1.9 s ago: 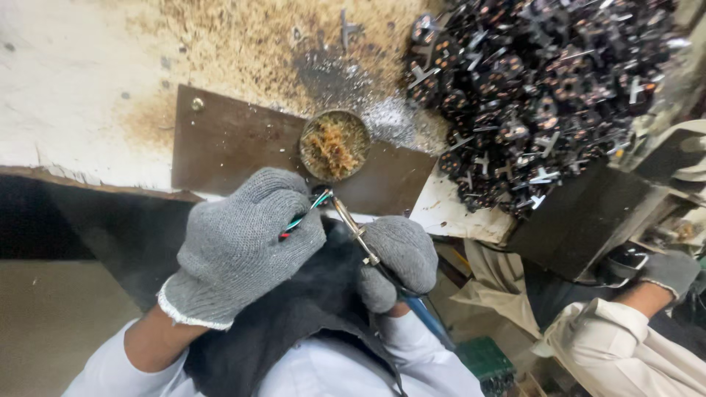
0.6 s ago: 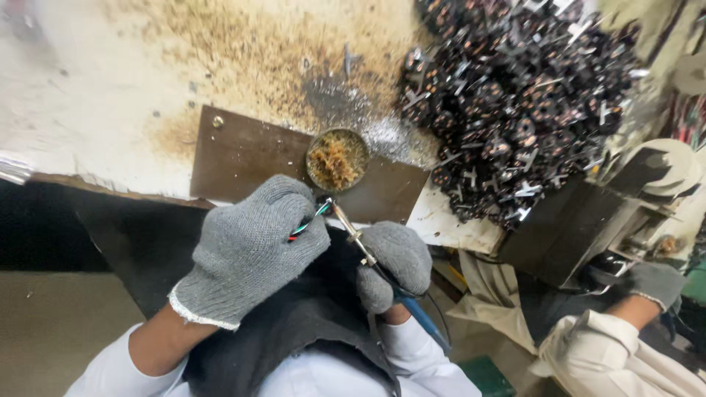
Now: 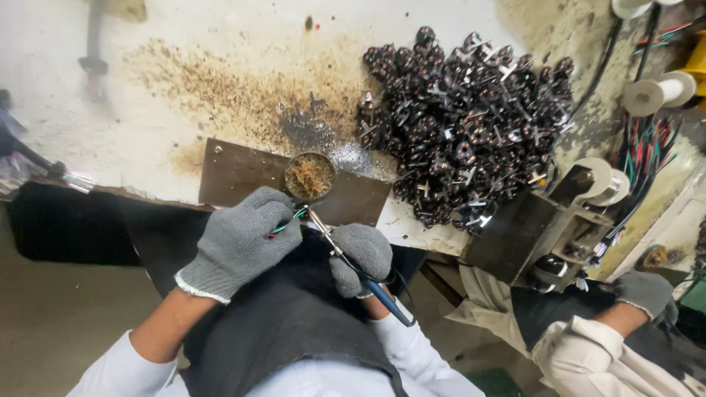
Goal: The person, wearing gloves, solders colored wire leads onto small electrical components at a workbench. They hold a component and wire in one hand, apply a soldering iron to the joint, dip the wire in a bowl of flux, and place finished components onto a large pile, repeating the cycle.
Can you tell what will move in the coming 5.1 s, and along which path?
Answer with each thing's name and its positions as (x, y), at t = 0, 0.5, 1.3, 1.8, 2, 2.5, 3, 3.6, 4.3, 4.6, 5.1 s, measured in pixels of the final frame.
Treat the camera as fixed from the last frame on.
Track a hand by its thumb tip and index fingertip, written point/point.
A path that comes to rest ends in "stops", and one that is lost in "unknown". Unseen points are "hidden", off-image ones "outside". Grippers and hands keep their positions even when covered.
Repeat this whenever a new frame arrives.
blue-handled soldering iron: (355, 268) (376, 256) (436, 275) (337, 274) (400, 263) (374, 258) (366, 252) (364, 234) (323, 245) (331, 241) (329, 239)
cable with red, green and white leads: (285, 225) (289, 223) (293, 224) (291, 227) (294, 227) (304, 230) (316, 238) (278, 209) (284, 217) (285, 208) (285, 212)
round black switch component: (301, 210) (305, 207) (308, 214) (309, 215) (309, 219) (311, 218) (317, 224) (300, 211) (307, 211) (310, 203) (310, 206)
left hand: (306, 227)/(295, 220) (302, 223)/(291, 216) (303, 224)/(291, 221) (304, 227)/(289, 225) (306, 230)/(293, 225) (303, 255)/(302, 235) (309, 254)/(306, 241) (294, 203)/(284, 204) (291, 215)/(285, 209) (296, 203)/(287, 200) (297, 208)/(285, 203)
right hand: (335, 260)/(338, 241) (344, 248)/(345, 236) (398, 241)/(408, 222) (338, 243)/(351, 223) (358, 257)/(369, 240) (360, 246)/(373, 237) (324, 253)/(359, 219) (337, 213)/(366, 205) (306, 221)/(321, 211) (307, 211)/(326, 205) (298, 216)/(323, 205)

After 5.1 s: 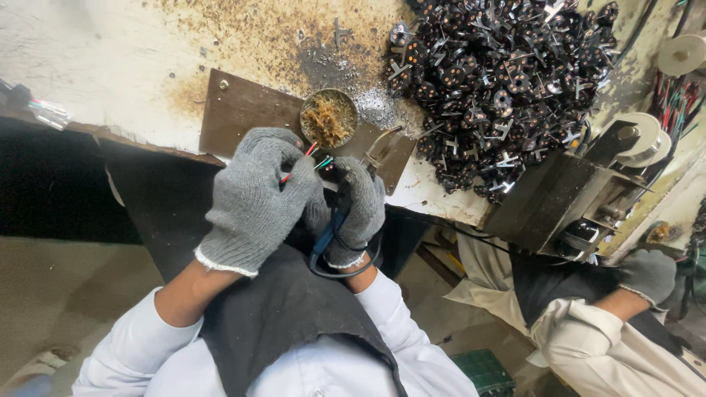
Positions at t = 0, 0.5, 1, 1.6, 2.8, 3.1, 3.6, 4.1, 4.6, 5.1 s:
blue-handled soldering iron: (344, 203) (347, 209) (351, 211) (385, 234) (393, 227) (391, 239) (373, 243) (367, 242) (464, 263) (425, 226)
left hand: (312, 164)/(298, 158) (304, 170)/(294, 164) (315, 182)/(302, 175) (317, 175)/(305, 173) (317, 180)/(299, 178) (321, 179)/(301, 178) stops
right hand: (310, 177)/(339, 163) (320, 183)/(337, 174) (323, 182)/(332, 176) (349, 226)/(352, 208) (363, 220)/(358, 208) (344, 238)/(344, 226) (341, 239)/(341, 224) (338, 231)/(343, 211) (422, 228)/(422, 219) (420, 193)/(440, 181)

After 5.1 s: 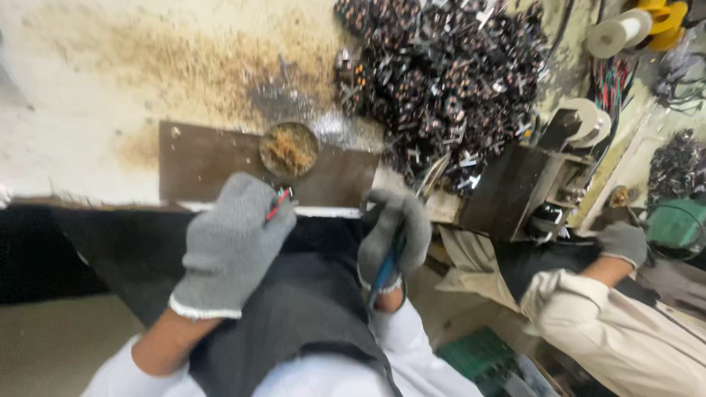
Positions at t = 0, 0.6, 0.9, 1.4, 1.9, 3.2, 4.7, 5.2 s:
blue-handled soldering iron: (399, 237) (365, 245) (377, 213) (378, 219) (334, 231) (322, 215) (364, 243) (355, 243)
cable with red, green and white leads: (276, 206) (278, 206) (270, 208) (255, 208) (257, 202) hidden hidden hidden
round black switch component: (285, 193) (286, 192) (280, 193) (264, 189) (265, 190) hidden hidden hidden
round black switch component: hidden (367, 157) (367, 157) (367, 157) (320, 188) hidden (305, 179) (305, 179)
round black switch component: hidden hidden hidden (344, 172) (350, 183) (352, 158) stops
left hand: (287, 207)/(272, 205) (290, 205)/(275, 205) (277, 204)/(262, 206) (268, 203)/(252, 208) (268, 203)/(253, 206) unknown
right hand: (390, 206)/(406, 191) (356, 199)/(368, 194) (359, 183)/(366, 174) (364, 189)/(376, 177) (315, 197)/(324, 182) (299, 199)/(303, 192) (340, 236)/(371, 214) (321, 250)/(360, 210)

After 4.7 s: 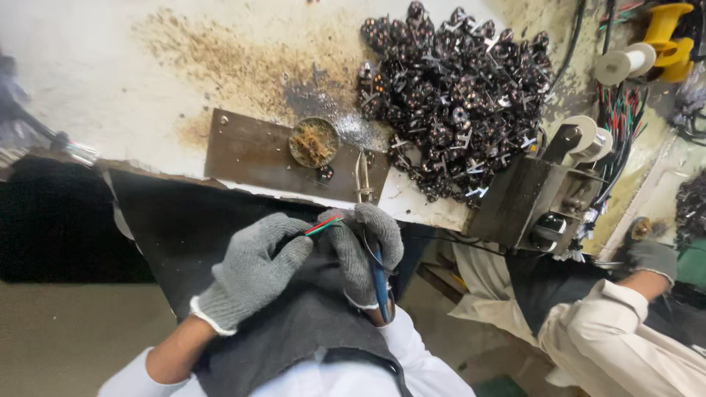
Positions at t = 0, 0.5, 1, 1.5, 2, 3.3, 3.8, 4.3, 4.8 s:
blue-handled soldering iron: (372, 237) (364, 235) (375, 224) (376, 234) (358, 247) (376, 246) (370, 253) (383, 237) (370, 249)
cable with red, green and white leads: (316, 229) (316, 227) (304, 233) (307, 238) (295, 218) (289, 209) (292, 209) stops
round black switch component: (324, 173) (324, 173) (324, 173) (324, 173) (324, 173) (307, 189) stops
left hand: (306, 245)/(307, 228) (309, 224)/(308, 214) (290, 247)/(301, 244) (319, 236)/(313, 228) (303, 213)/(298, 208) (305, 206)/(294, 200) stops
right hand: (351, 230)/(380, 210) (333, 240)/(370, 205) (331, 230)/(364, 192) (332, 232)/(369, 199) (327, 237)/(358, 214) (348, 244)/(354, 231) (349, 250)/(354, 230) (355, 235)/(354, 225) (337, 249)/(343, 235)

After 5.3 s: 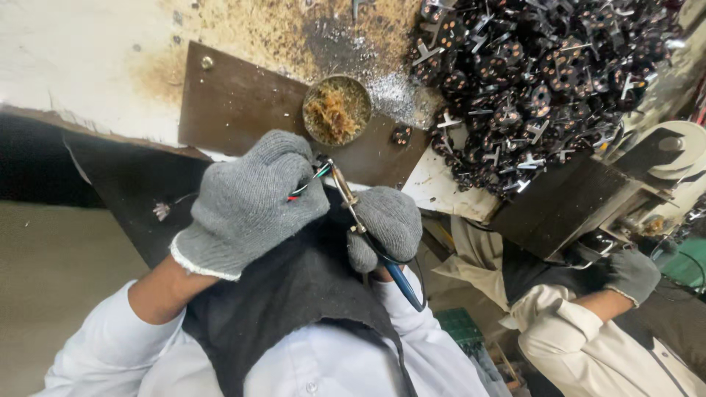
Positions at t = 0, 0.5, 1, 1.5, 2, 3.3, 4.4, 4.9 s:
blue-handled soldering iron: (370, 237) (382, 236) (501, 261) (399, 212) (448, 244) (390, 208) (340, 201) (338, 211)
cable with red, green and white leads: (303, 187) (303, 188) (302, 183) (306, 182) (301, 177) (332, 201) (305, 176) (308, 161)
round black switch component: (322, 163) (322, 163) (324, 162) (323, 159) (318, 146) (333, 183) (328, 173) (325, 178)
left hand: (322, 185)/(307, 175) (322, 188)/(306, 174) (323, 181)/(306, 176) (317, 180)/(304, 178) (319, 180)/(307, 160) (328, 214)/(325, 195) (314, 171)/(308, 163) (310, 168)/(306, 161)
right hand: (343, 221)/(353, 204) (352, 232)/(355, 208) (473, 252)/(462, 213) (382, 199)/(374, 170) (387, 208)/(391, 196) (338, 202)/(378, 174) (303, 175)/(332, 163) (310, 182)/(333, 178)

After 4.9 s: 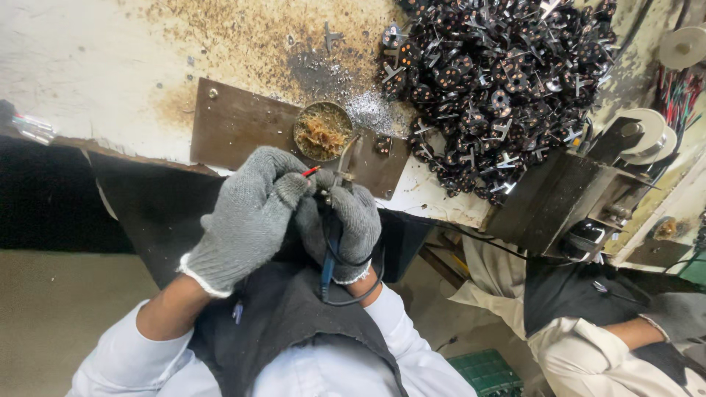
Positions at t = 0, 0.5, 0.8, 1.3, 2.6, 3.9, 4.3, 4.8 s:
blue-handled soldering iron: (333, 221) (350, 218) (354, 219) (395, 246) (402, 232) (386, 236) (395, 225) (431, 212)
cable with red, green and white leads: (303, 176) (308, 181) (313, 181) (315, 184) (310, 188) (306, 192) (305, 189) (309, 184)
round black switch component: (320, 192) (318, 181) (322, 184) (317, 178) (317, 176) (314, 176) (313, 177) (318, 174)
left hand: (305, 183)/(301, 177) (311, 195)/(299, 185) (316, 195)/(299, 187) (321, 200)/(304, 192) (320, 195)/(302, 193) (322, 198)/(304, 190) (319, 191)/(302, 188) (320, 184)/(303, 180)
right hand: (306, 196)/(326, 190) (321, 191)/(342, 191) (344, 204)/(360, 191) (361, 236)/(355, 223) (362, 230)/(363, 215) (353, 230)/(353, 216) (361, 222)/(360, 209) (417, 197)/(429, 180)

